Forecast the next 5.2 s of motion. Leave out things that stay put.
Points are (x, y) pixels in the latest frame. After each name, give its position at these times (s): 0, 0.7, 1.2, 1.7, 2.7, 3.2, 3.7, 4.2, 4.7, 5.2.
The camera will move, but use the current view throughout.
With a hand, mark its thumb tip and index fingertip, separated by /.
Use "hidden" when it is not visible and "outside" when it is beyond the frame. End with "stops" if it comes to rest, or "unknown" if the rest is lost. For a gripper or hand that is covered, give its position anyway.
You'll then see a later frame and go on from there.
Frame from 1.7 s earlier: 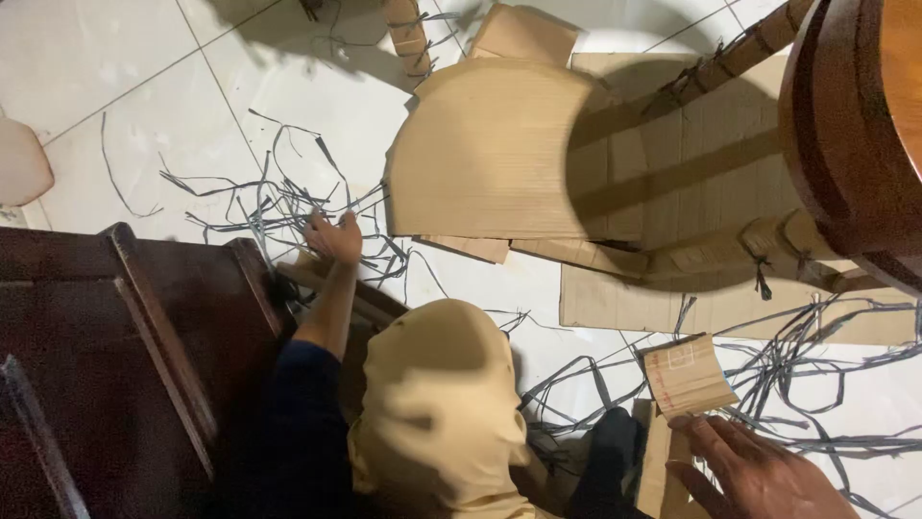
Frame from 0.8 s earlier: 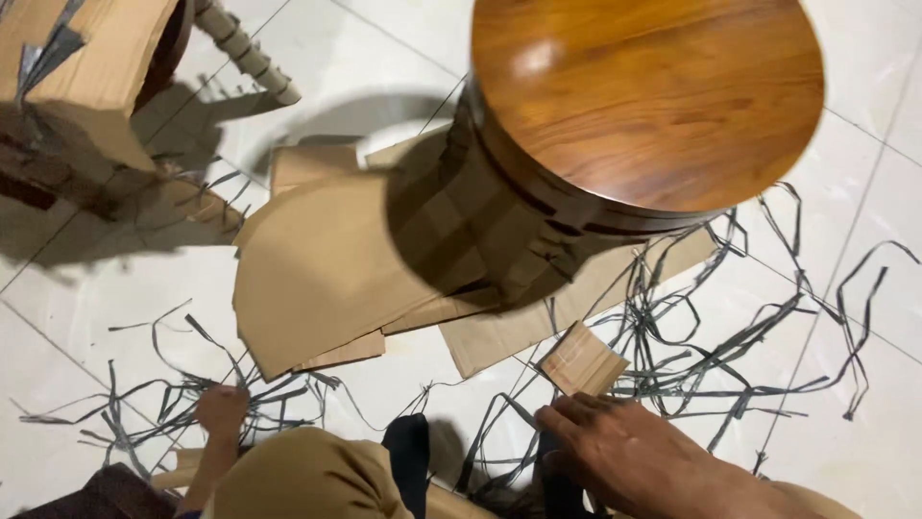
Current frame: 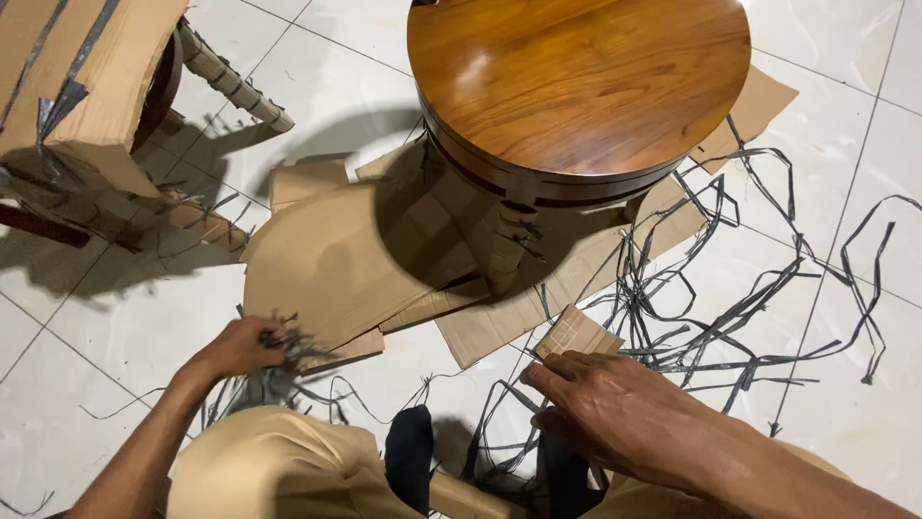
bundle of short black plastic strips: (274, 368) (407, 323) (422, 329) (418, 329) (423, 339) (433, 337) stops
black plastic tie strip: hidden hidden hidden hidden hidden (474, 262) (500, 243) (610, 271) (538, 263) (489, 268)
left hand: (282, 363)/(283, 353) (420, 310)/(416, 301) (433, 333)/(432, 324) (424, 340)/(427, 340) (424, 316)/(419, 318) (480, 267)/(481, 299) (462, 217)/(470, 233) (420, 341)/(414, 296) (448, 267)/(441, 263) (456, 247)/(456, 247)
right hand: (542, 418)/(537, 386) (548, 358)/(551, 346) (546, 362)/(550, 349) (560, 350)/(568, 341) (569, 345)/(570, 330) (548, 329)/(550, 306) (527, 268)/(524, 288) (604, 262)/(597, 269) (542, 244)/(530, 244) (521, 271)/(529, 263)

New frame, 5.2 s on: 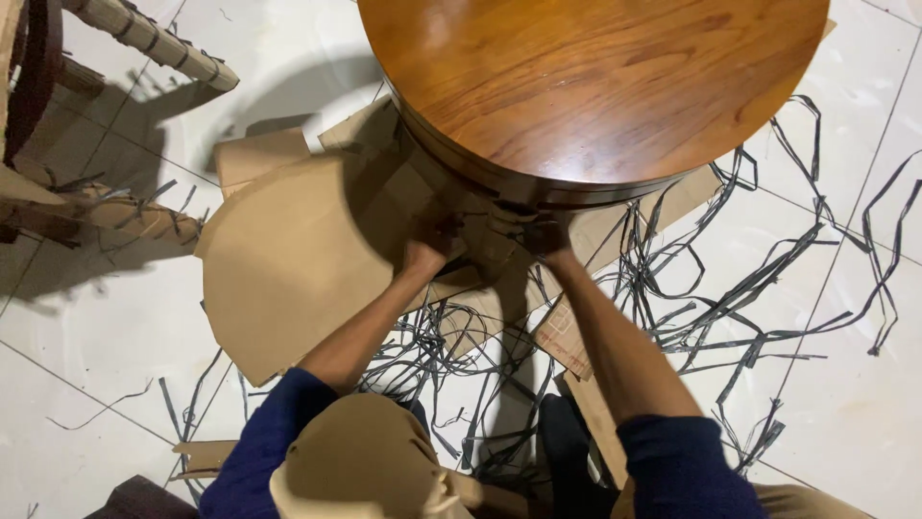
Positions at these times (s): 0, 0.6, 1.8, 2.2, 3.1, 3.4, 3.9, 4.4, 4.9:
black plastic tie strip: (490, 238) (481, 253) (490, 250) (496, 249) (495, 257) (495, 252) stops
left hand: (454, 224)/(453, 222) (460, 250)/(454, 253) (481, 246)/(468, 251) (487, 253)/(467, 268) (475, 244)/(465, 251) (463, 245)/(455, 251) (480, 263)/(470, 272) (484, 242)/(480, 257) (484, 238)/(484, 251)
right hand: (523, 235)/(531, 225) (502, 255)/(506, 255) (498, 255)/(496, 255) (507, 260)/(506, 263) (529, 250)/(529, 246) (537, 246)/(540, 239) (530, 230)/(528, 222) (531, 244)/(526, 236) (509, 250)/(506, 251)

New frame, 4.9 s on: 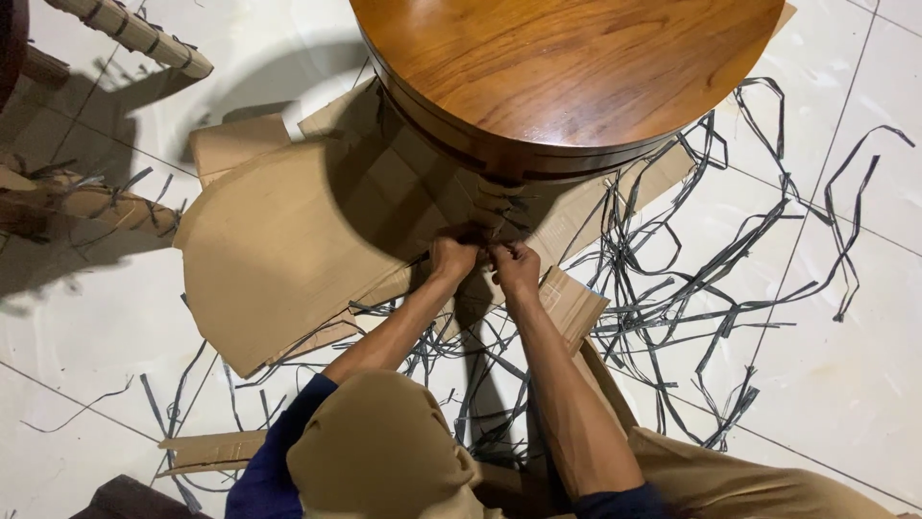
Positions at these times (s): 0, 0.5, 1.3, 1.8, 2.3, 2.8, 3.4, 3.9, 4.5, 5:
left hand: (471, 236)/(471, 249) (475, 238)/(472, 249) (468, 244)/(468, 253) (472, 241)/(466, 252) (465, 240)/(460, 258) (465, 240)/(462, 255) (467, 242)/(464, 259) (460, 246)/(460, 256) (431, 322)/(430, 303) (421, 301)/(418, 298)
right hand: (496, 247)/(494, 248) (495, 242)/(493, 242) (499, 236)/(499, 235) (492, 240)/(497, 248) (488, 245)/(494, 254) (494, 244)/(499, 252) (494, 244)/(499, 235) (516, 237)/(515, 231) (481, 323)/(488, 313) (478, 298)/(478, 294)

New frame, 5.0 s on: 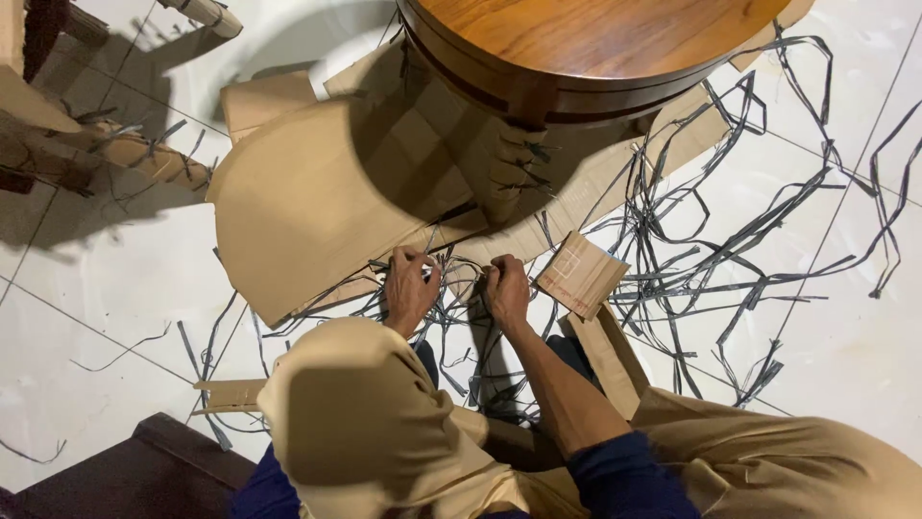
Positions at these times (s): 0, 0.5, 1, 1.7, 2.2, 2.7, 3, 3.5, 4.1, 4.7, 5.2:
black plastic tie strip: (461, 262) (467, 264) (491, 233) (500, 236) (494, 235) (484, 235) (478, 236) (471, 226) (477, 231) (468, 227) (476, 226)
left hand: (438, 270)/(434, 267) (467, 290)/(470, 288) (439, 212)/(426, 206) (494, 210)/(492, 196) (483, 197)/(476, 192) (449, 192)/(457, 196) (441, 218)/(431, 219) (449, 223)/(452, 226) (476, 227)/(474, 228) (457, 222)/(448, 243) (464, 226)/(454, 238)
right hand: (494, 268)/(493, 265) (480, 250)/(466, 251) (533, 230)/(541, 223) (529, 225)/(528, 222) (510, 223)/(511, 222) (507, 233)/(513, 236) (501, 229)/(503, 231) (486, 234)/(488, 226) (476, 233)/(476, 235) (469, 229)/(476, 232) (474, 235)/(478, 227)

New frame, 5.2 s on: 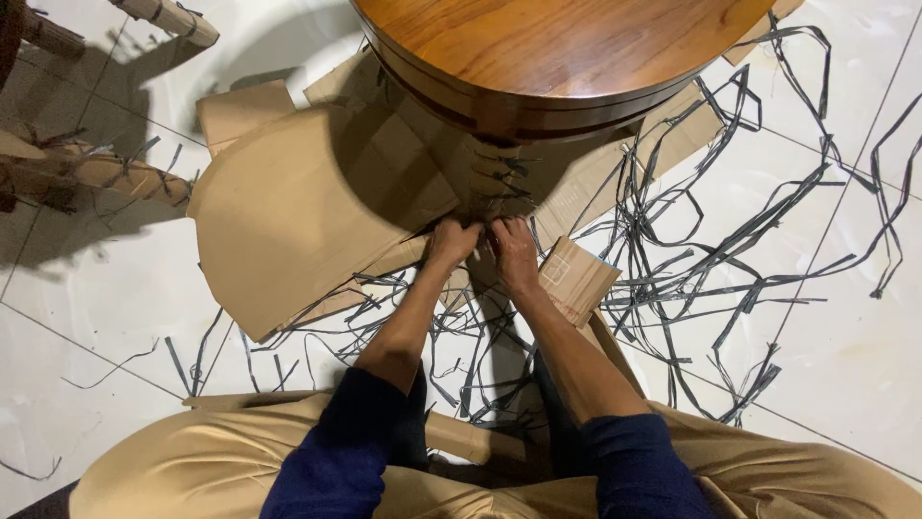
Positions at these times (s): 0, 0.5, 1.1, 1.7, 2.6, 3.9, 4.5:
left hand: (475, 226)/(465, 239) (457, 229)/(449, 226) (465, 234)/(461, 239) (476, 227)/(471, 241) (471, 220)/(472, 231) stops
right hand: (486, 236)/(490, 229) (518, 210)/(520, 212) (523, 213)/(522, 207) (496, 226)/(496, 222) (500, 228)/(500, 224) (497, 234)/(493, 228) (501, 228)/(497, 232)

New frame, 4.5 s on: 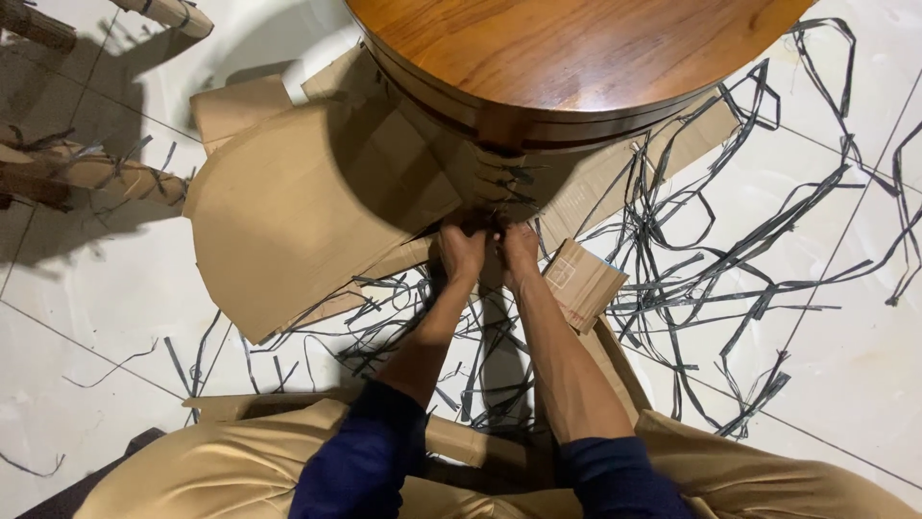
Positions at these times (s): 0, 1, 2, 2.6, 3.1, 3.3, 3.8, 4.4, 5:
black plastic tie strip: hidden hidden (453, 283) (454, 254) (470, 243) (504, 245) (489, 250) (481, 248) (481, 247)
left hand: (475, 228)/(471, 231) (477, 235)/(470, 247) (429, 293)/(428, 296) (450, 237)/(450, 233) (404, 213)/(401, 206) (430, 223)/(417, 216) (461, 256)/(451, 260) (467, 238)/(462, 223) (466, 218)/(455, 209)
right hand: (506, 225)/(503, 228) (511, 226)/(508, 228) (480, 299)/(487, 294) (460, 270)/(449, 258) (527, 247)/(517, 247) (585, 249)/(578, 240) (525, 234)/(526, 229) (489, 236)/(492, 242) (484, 238)/(483, 238)

